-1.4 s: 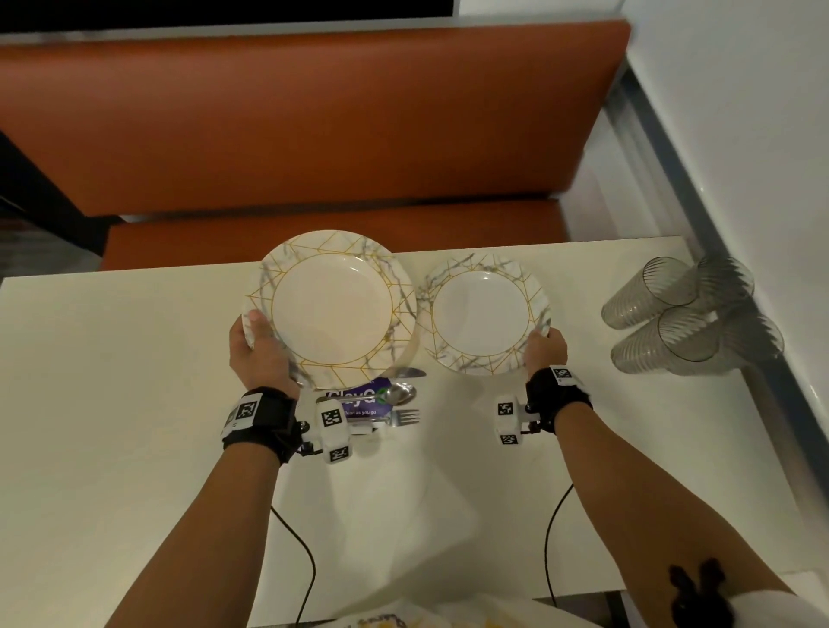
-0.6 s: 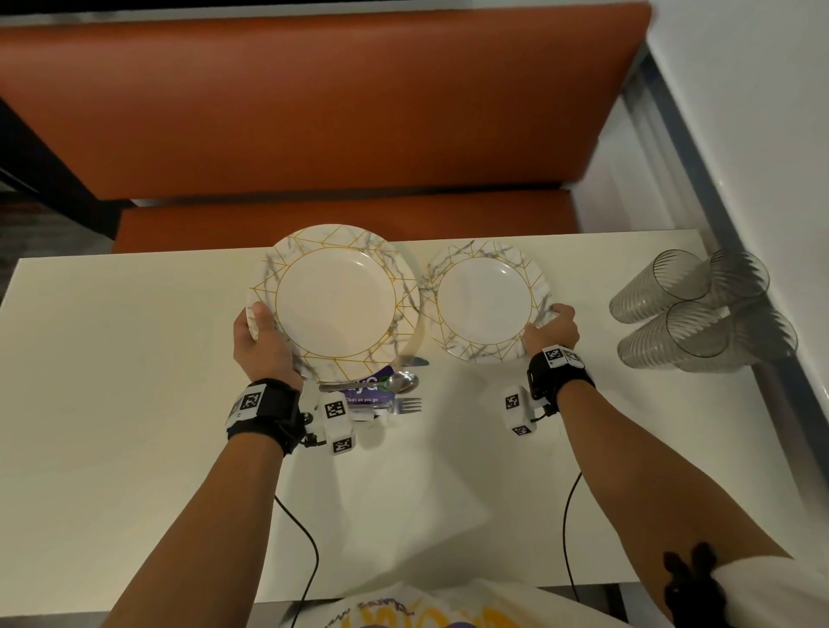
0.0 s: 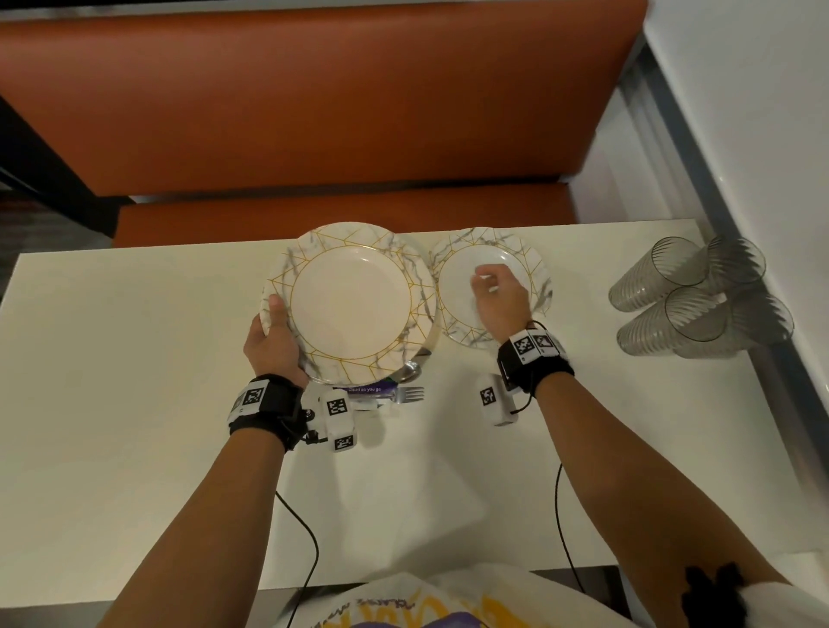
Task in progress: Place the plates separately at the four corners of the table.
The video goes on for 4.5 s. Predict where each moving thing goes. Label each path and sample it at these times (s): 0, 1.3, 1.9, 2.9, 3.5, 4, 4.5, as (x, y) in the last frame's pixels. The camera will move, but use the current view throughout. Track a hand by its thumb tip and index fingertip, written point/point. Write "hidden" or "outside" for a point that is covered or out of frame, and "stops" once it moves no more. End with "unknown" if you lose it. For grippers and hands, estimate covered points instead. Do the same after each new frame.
white marble-rimmed plate: hidden hidden hidden (334, 432) (274, 302) (265, 298) (257, 296)
white marble-rimmed plate: (350, 303) (310, 405) (335, 421) (329, 438) (149, 367) (108, 355) (113, 352)
left hand: (280, 298)/(291, 305) (223, 395)/(249, 401) (250, 419)/(274, 423) (246, 412)/(248, 417) (49, 359)/(97, 367) (6, 359)/(57, 367) (12, 353)/(60, 363)
right hand: (477, 278)/(481, 272) (590, 502)/(590, 487) (571, 505)/(594, 488) (395, 421)/(415, 416) (338, 305)/(351, 296) (322, 309)/(333, 307) (306, 316)/(325, 306)

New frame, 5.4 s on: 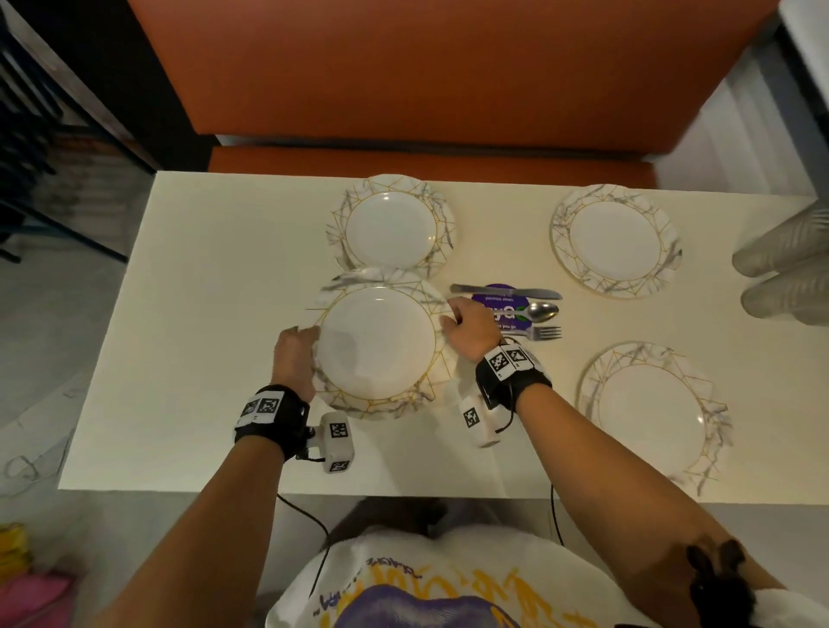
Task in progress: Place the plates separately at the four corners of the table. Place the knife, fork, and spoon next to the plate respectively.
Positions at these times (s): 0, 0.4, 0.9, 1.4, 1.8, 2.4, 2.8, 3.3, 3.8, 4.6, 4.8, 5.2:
white marble-rimmed plate: (378, 342) (395, 396) (388, 406) stops
silver table knife: hidden hidden hidden hidden hidden hidden hidden hidden hidden (494, 385) (486, 406) (487, 413)
silver table knife: (505, 291) (505, 291) (505, 291) (505, 291) (505, 291) (514, 295) (512, 300) (514, 298) (489, 248) (430, 346) (418, 354) (415, 353)
left hand: (317, 330)/(320, 332) (332, 390)/(323, 376) (324, 399)/(325, 379) (319, 379)/(318, 363) (397, 323)/(405, 314) (501, 284)/(503, 278) (496, 291)/(501, 289) (496, 292)/(501, 291) (499, 261)/(494, 259) (440, 360)/(439, 359) (427, 371)/(427, 370) (422, 372)/(421, 369)
right hand: (443, 316)/(445, 314) (462, 381)/(468, 361) (461, 400)/(466, 380) (465, 392)/(471, 381) (531, 334)/(522, 331) (560, 293)/(549, 285) (552, 297)/(550, 295) (555, 294)/(551, 288) (544, 229)/(550, 219) (496, 379)/(494, 384) (494, 401)/(490, 405) (494, 402)/(493, 383)

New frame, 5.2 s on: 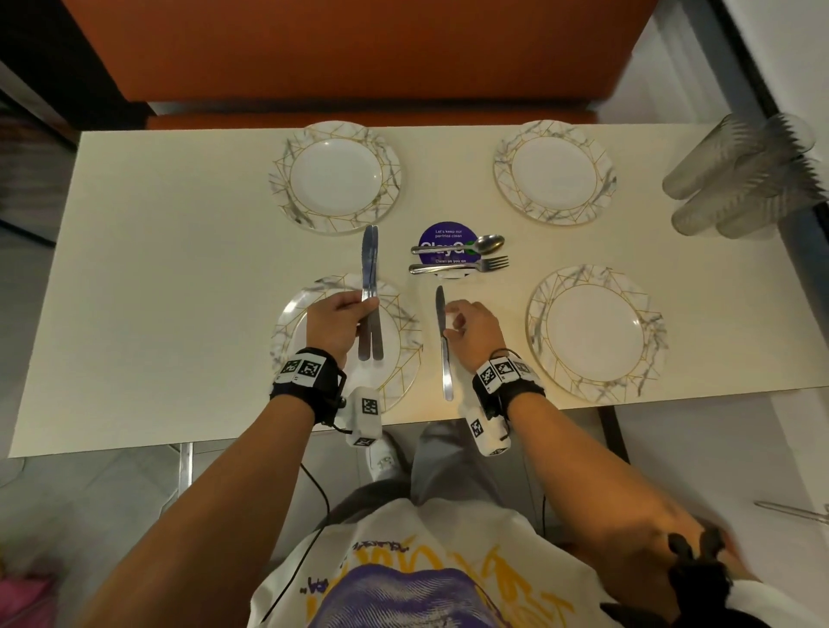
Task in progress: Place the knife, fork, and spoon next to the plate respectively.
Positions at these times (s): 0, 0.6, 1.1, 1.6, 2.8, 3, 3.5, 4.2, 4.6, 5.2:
silver table knife: hidden hidden hidden (576, 276) (719, 319) (723, 320) (715, 331) hidden hidden (711, 270)
silver table knife: (369, 293) (373, 289) (407, 283) (526, 276) (610, 271) (609, 273) (615, 281) (613, 274) (585, 246) (488, 164)
left hand: (373, 303)/(373, 300) (377, 299)/(376, 297) (413, 292)/(410, 288) (537, 287)/(528, 283) (627, 280)/(621, 277) (626, 280)/(616, 278) (631, 290)/(626, 286) (627, 287)/(619, 278) (588, 265)/(589, 254) (471, 155)/(460, 148)
right hand: (449, 332)/(447, 314) (434, 348)/(429, 314) (455, 300)/(451, 286) (540, 272)/(536, 273) (684, 319)/(682, 320) (684, 317)/(674, 288) (675, 332)/(665, 298) (677, 263)/(668, 252) (618, 203)/(616, 207) (553, 174)/(552, 163)

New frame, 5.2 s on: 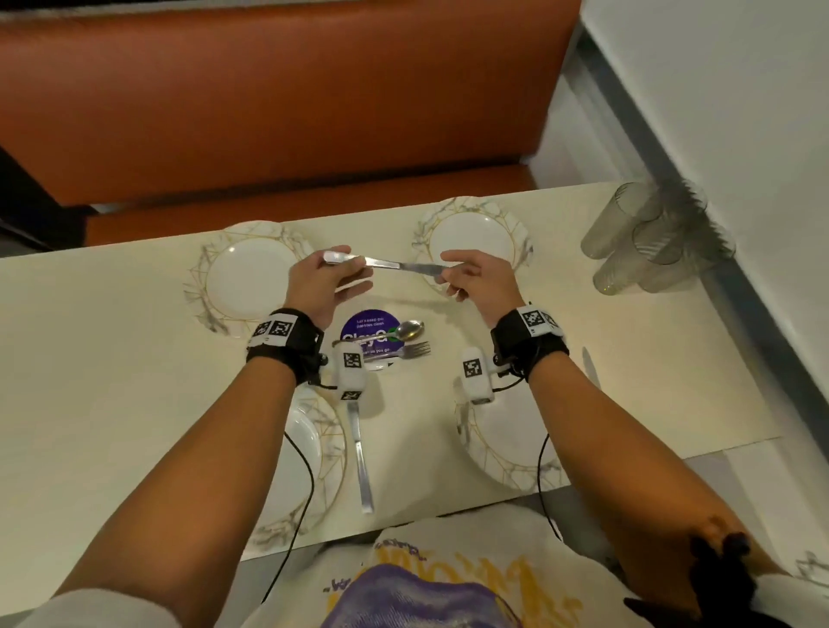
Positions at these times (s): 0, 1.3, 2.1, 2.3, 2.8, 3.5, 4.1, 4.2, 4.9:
silver table knife: (386, 265) (456, 245) (455, 242) (455, 241) (450, 241) (359, 269) (218, 296) (196, 296) (184, 300)
left hand: (361, 265)/(353, 256) (402, 262)/(398, 254) (402, 264)/(391, 241) (402, 262)/(391, 239) (397, 253)/(386, 240) (362, 283)/(354, 266) (216, 307)/(213, 299) (190, 307)/(191, 298) (176, 302)/(177, 308)
right hand: (447, 273)/(446, 259) (476, 280)/(472, 274) (478, 277)/(473, 272) (478, 276)/(473, 270) (473, 278)/(468, 272) (378, 321)/(381, 310) (297, 330)/(287, 330) (282, 325)/(271, 325) (269, 316)/(259, 318)

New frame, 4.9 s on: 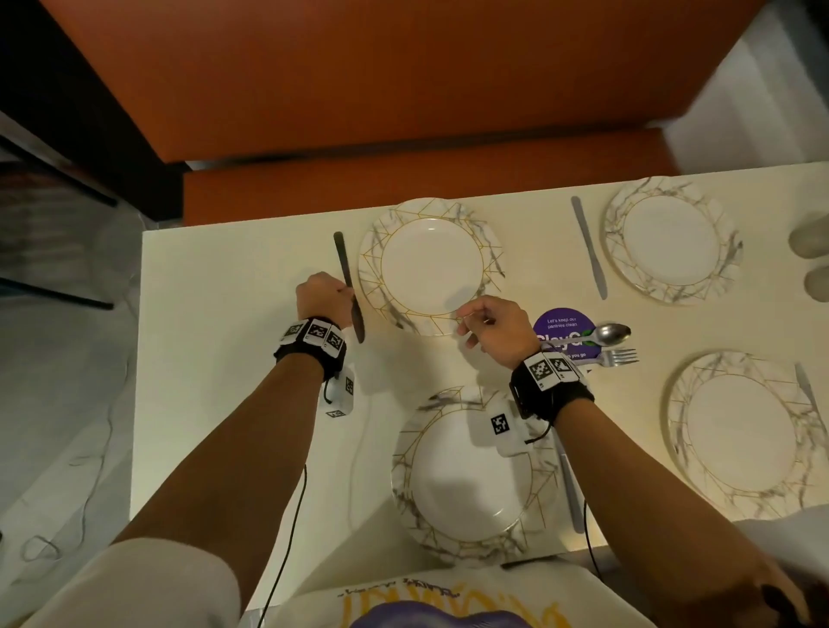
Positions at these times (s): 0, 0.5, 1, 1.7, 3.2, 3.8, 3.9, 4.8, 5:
silver table knife: (350, 286) (347, 283) (346, 274) (344, 259) (346, 275) stops
silver spoon: hidden hidden hidden hidden hidden (597, 374) (604, 386) (590, 456) (590, 456)
silver spoon: (589, 337) (589, 337) (589, 337) (589, 337) (587, 302) (560, 368) (548, 381) (528, 405) (529, 404)
left hand: (347, 289)/(345, 296) (350, 296)/(339, 266) (348, 288)/(338, 259) (362, 279)/(362, 257) (590, 324)/(603, 322) (582, 399)/(580, 396) (569, 408)/(567, 409) (542, 441)/(540, 432) (544, 439)/(541, 431)
right hand: (476, 317)/(462, 318) (479, 319)/(464, 319) (474, 322)/(463, 322) (501, 321)/(489, 321) (642, 264)/(637, 260) (589, 371)/(587, 379) (597, 382)/(594, 389) (586, 457)/(593, 458) (585, 458)/(593, 458)

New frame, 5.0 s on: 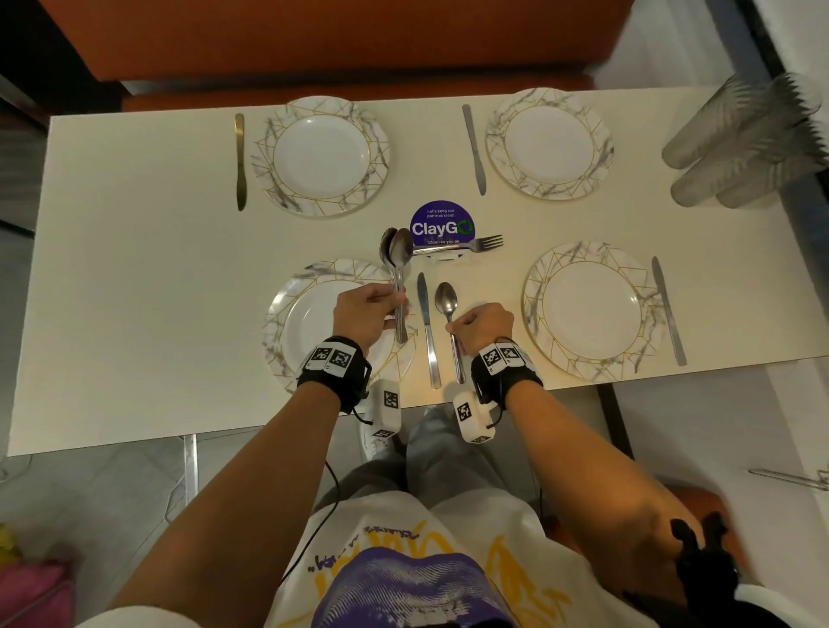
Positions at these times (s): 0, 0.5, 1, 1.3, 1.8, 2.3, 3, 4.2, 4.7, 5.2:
silver spoon: hidden hidden (588, 261) (672, 256) (691, 295) (693, 302) (699, 299) (696, 281) stops
silver spoon: (398, 277) (437, 274) (571, 263) (630, 259) (627, 259) (633, 261) (645, 263) (483, 118) (471, 108) (523, 134)
left hand: (398, 297)/(399, 293) (441, 292)/(437, 290) (574, 283)/(567, 284) (631, 277)/(624, 280) (613, 278)/(628, 273) (619, 279)/(634, 274) (631, 278)/(641, 277) (472, 118)/(467, 110) (471, 129)/(469, 120) (455, 142)/(454, 139)
right hand: (446, 326)/(457, 329) (467, 278)/(464, 285) (580, 261)/(577, 264) (662, 250)/(658, 254) (691, 298)/(679, 299) (691, 306)/(684, 308) (702, 294)/(694, 298) (501, 149)/(505, 144) (476, 130)/(483, 132) (520, 159)/(525, 160)

